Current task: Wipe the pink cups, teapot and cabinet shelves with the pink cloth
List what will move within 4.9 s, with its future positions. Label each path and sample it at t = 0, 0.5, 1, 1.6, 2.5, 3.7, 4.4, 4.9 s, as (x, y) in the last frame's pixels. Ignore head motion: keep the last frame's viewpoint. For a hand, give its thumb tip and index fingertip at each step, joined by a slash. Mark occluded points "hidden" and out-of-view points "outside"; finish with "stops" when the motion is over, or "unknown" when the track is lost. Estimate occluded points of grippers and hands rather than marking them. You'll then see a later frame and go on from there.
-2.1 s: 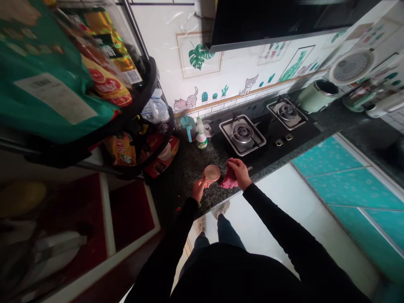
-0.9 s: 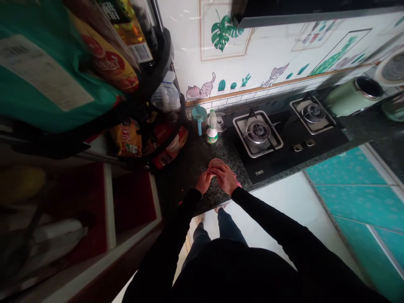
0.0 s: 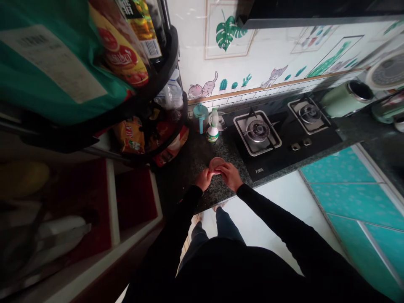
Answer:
white and green spray bottle: (213, 129) (213, 129) (213, 129) (213, 129) (213, 129) (213, 129) (220, 132) (242, 185)
right hand: (218, 169)/(213, 168) (221, 168)/(216, 167) (224, 172)/(219, 172) (217, 159)/(212, 154) (223, 169)/(217, 165) (219, 156)/(222, 146) (216, 129)/(219, 124) (235, 185)/(235, 175)

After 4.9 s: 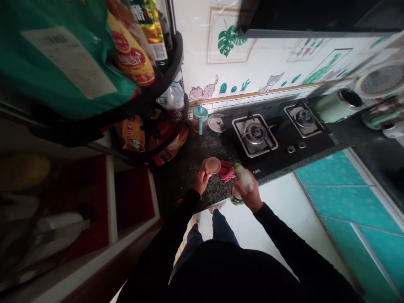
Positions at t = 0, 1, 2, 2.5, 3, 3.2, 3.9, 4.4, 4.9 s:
pink cup with handle: (212, 167) (217, 170) (209, 166) (209, 166) (208, 165) (207, 164) (201, 165) (204, 166) (208, 165)
pink cloth: (227, 172) (227, 172) (227, 172) (226, 171) (217, 167) (210, 170) (199, 174) (200, 168) (214, 167)
white and green spray bottle: (241, 185) (231, 199) (223, 139) stops
right hand: (234, 185)/(234, 175) (222, 182)/(223, 179) (219, 134)/(221, 128) (224, 177)/(224, 170) (213, 168)/(212, 164) (211, 170)/(209, 167) (199, 169)/(199, 167) (199, 167)/(199, 164) (213, 169)/(211, 167)

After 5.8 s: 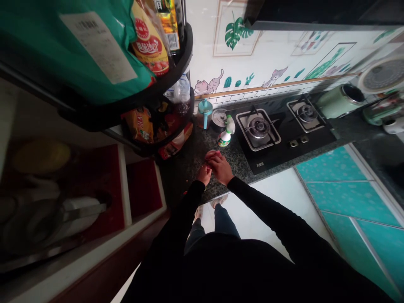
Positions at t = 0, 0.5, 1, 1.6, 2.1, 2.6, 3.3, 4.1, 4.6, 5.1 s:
pink cup with handle: (211, 157) (210, 156) (211, 159) (211, 159) (213, 159) (212, 156) (214, 158) (217, 159) stops
pink cloth: (215, 157) (210, 162) (218, 157) (221, 158) (223, 155) (215, 169) (227, 158) (229, 161) (231, 157) (228, 175)
left hand: (210, 167)/(212, 167) (209, 167)/(211, 167) (210, 167)/(211, 167) (209, 167)/(210, 168) (213, 166)/(212, 169) (211, 160)/(214, 166) (215, 159)/(212, 168) (218, 163)/(214, 171) stops
right hand: (208, 166)/(205, 164) (207, 164)/(204, 162) (215, 161)/(214, 160) (218, 159)/(216, 155) (223, 156)/(221, 152) (215, 173)/(215, 167) (225, 160)/(225, 156) (225, 164)/(225, 160) (227, 157)/(227, 155) (222, 176)/(225, 171)

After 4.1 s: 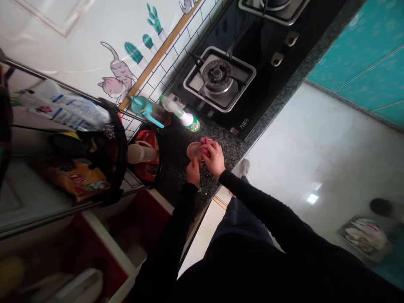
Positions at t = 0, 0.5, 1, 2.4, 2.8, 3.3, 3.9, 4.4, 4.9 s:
pink cup with handle: (194, 151) (195, 153) (197, 151) (199, 152) stops
pink cloth: (205, 147) (204, 142) (212, 162) (199, 149) (199, 143) (204, 152) (198, 152) (193, 153) (193, 144)
left hand: (196, 156)/(201, 164) (196, 156)/(199, 164) (195, 154)/(201, 160) (202, 157)/(207, 162) (209, 157)/(208, 160) (208, 158)/(207, 158) (206, 159)/(206, 157) (207, 158)/(205, 156) (209, 157)/(206, 157)
right hand: (202, 153)/(199, 148) (199, 144)/(198, 141) (207, 166)/(208, 159) (198, 154)/(193, 151) (202, 148)/(195, 146) (203, 153)/(198, 151) (196, 160)/(195, 159) (191, 155)/(189, 154) (196, 148)/(191, 147)

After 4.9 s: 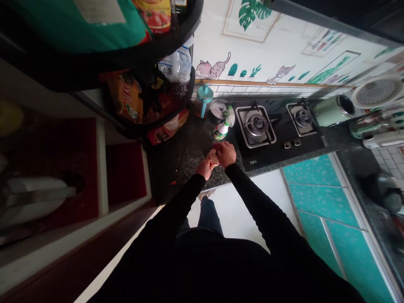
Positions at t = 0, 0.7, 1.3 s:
pink cloth: (218, 148) (216, 162) (222, 161)
right hand: (219, 152)/(215, 148) (212, 159)/(210, 158) (223, 163)/(220, 161)

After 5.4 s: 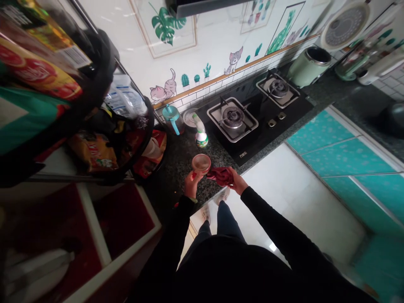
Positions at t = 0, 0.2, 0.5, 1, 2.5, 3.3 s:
pink cup with handle: (201, 164) (201, 166) (207, 171) (208, 170) (197, 165) (192, 153)
pink cloth: (221, 176) (228, 169) (204, 159) (211, 156) (211, 164) (219, 153)
left hand: (201, 172)/(201, 174) (197, 173)/(199, 178) (200, 170)/(206, 179) (212, 176)/(208, 185) (200, 177)/(196, 185) (183, 169)/(191, 182)
right hand: (228, 167)/(222, 173) (221, 173)/(223, 174) (201, 174)/(204, 162) (209, 144)/(210, 142) (211, 172)/(207, 162) (197, 187)/(199, 160)

